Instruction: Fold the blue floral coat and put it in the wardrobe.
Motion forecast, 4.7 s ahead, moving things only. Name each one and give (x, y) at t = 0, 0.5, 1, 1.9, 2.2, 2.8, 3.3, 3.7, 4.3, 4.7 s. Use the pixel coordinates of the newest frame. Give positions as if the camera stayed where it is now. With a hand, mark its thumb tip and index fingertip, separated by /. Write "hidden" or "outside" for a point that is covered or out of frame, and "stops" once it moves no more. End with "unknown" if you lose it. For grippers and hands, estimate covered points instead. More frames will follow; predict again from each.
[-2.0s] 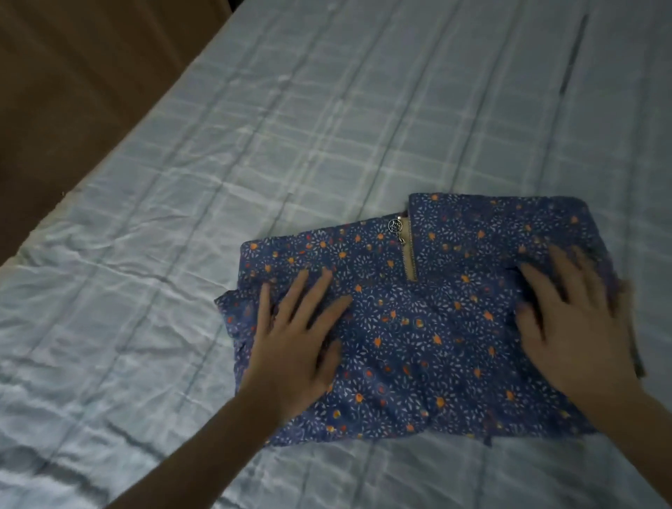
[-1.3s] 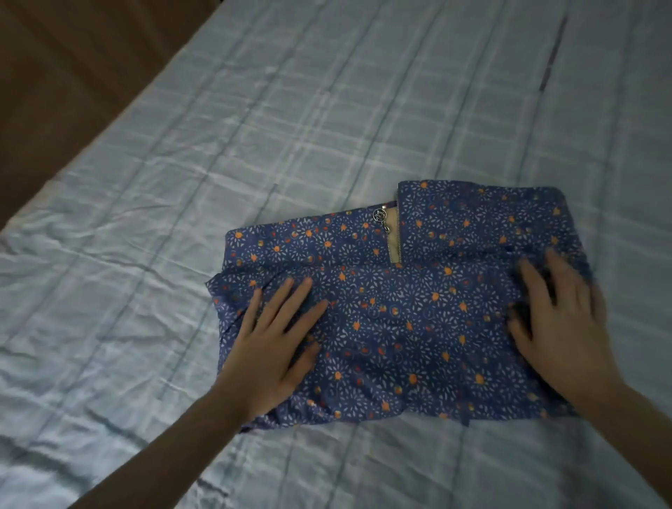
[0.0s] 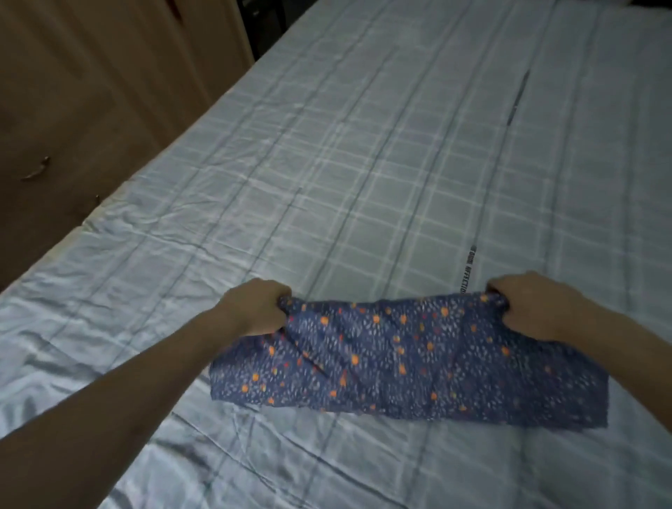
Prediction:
blue floral coat: (407, 359) (401, 341) (401, 335) (391, 352) (456, 281) (388, 392) (396, 378) (395, 370) (394, 364) (398, 364)
left hand: (271, 315)/(281, 309) (320, 358)/(328, 323) (381, 314)/(389, 296) (403, 305)/(404, 321) (456, 213)/(468, 216) (324, 423)/(320, 416) (340, 366)/(318, 334) (390, 378)/(383, 322) (387, 368)/(377, 319) (389, 362)/(381, 316)
right hand: (503, 312)/(494, 304) (461, 339)/(468, 314) (481, 355)/(492, 328) (443, 359)/(455, 348) (551, 224)/(536, 223) (438, 420)/(429, 430) (446, 363)/(492, 354) (414, 328)/(439, 296) (413, 323)/(432, 299) (412, 334)/(425, 301)

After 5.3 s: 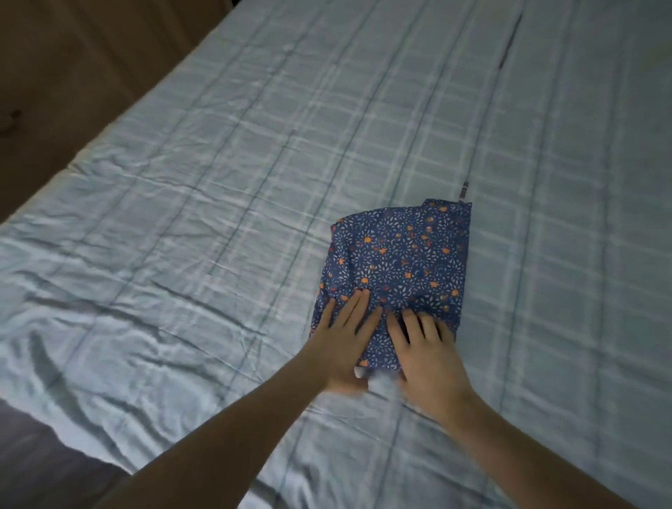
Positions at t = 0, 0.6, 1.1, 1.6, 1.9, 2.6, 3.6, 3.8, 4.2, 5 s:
blue floral coat: (395, 281) (404, 281) outside hidden hidden hidden hidden hidden hidden hidden
left hand: (366, 378)/(376, 305) (367, 280)/(384, 250) unknown
right hand: (404, 383)/(400, 324) (453, 337)/(452, 292) unknown

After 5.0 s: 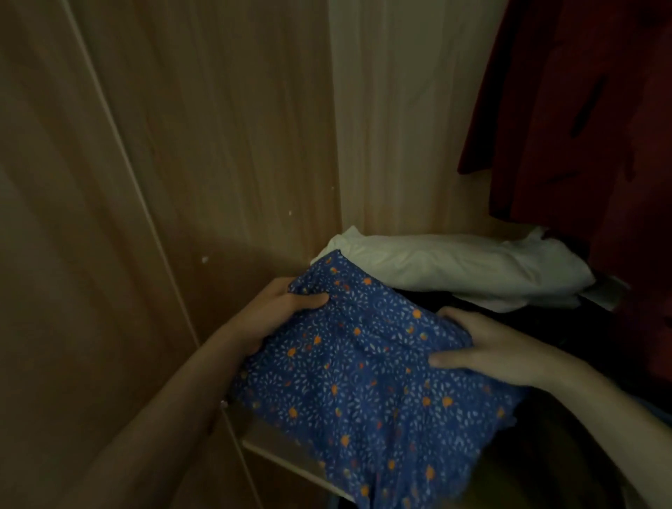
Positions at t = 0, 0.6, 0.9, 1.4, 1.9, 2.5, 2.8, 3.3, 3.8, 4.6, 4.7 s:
blue floral coat: (373, 383) (356, 366) (358, 372) (356, 366) (357, 370) (354, 363) stops
wooden wardrobe door: (68, 273) (68, 273) (68, 273) (68, 273) (68, 273) (68, 273) (68, 273) (68, 273) (68, 273) (143, 272) (144, 276)
left hand: (332, 296)/(338, 291) (340, 303)/(345, 280) (342, 347)/(339, 314) (344, 340)/(342, 312) (346, 341)/(340, 312) (322, 379)/(326, 342) (282, 492)/(299, 429) outside unknown
right hand: (422, 362)/(420, 336) (380, 308)/(383, 279) (363, 355)/(377, 320) (364, 344)/(389, 313) (361, 355)/(387, 324) (382, 384)/(401, 336) outside/(424, 442) outside unknown

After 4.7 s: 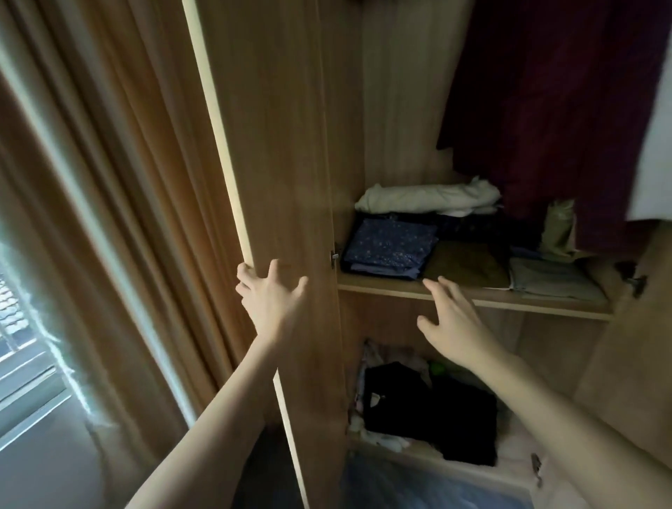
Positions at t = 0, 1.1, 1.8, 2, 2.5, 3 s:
wooden wardrobe door: (281, 205) (385, 163) (381, 171) (383, 169) (375, 187) (368, 203)
wooden wardrobe door: (635, 383) outside (660, 148) (603, 142) (578, 156) (571, 172)
left hand: (304, 280)/(286, 272) (506, 265)/(496, 243) (464, 256)/(484, 220) (452, 261)/(473, 223) (455, 267)/(464, 225) (470, 258)/(466, 219)
right hand: (418, 314)/(426, 278) outside (568, 282)/(570, 236) (529, 265)/(525, 221) (493, 271)/(499, 223) (487, 263)/(494, 217)

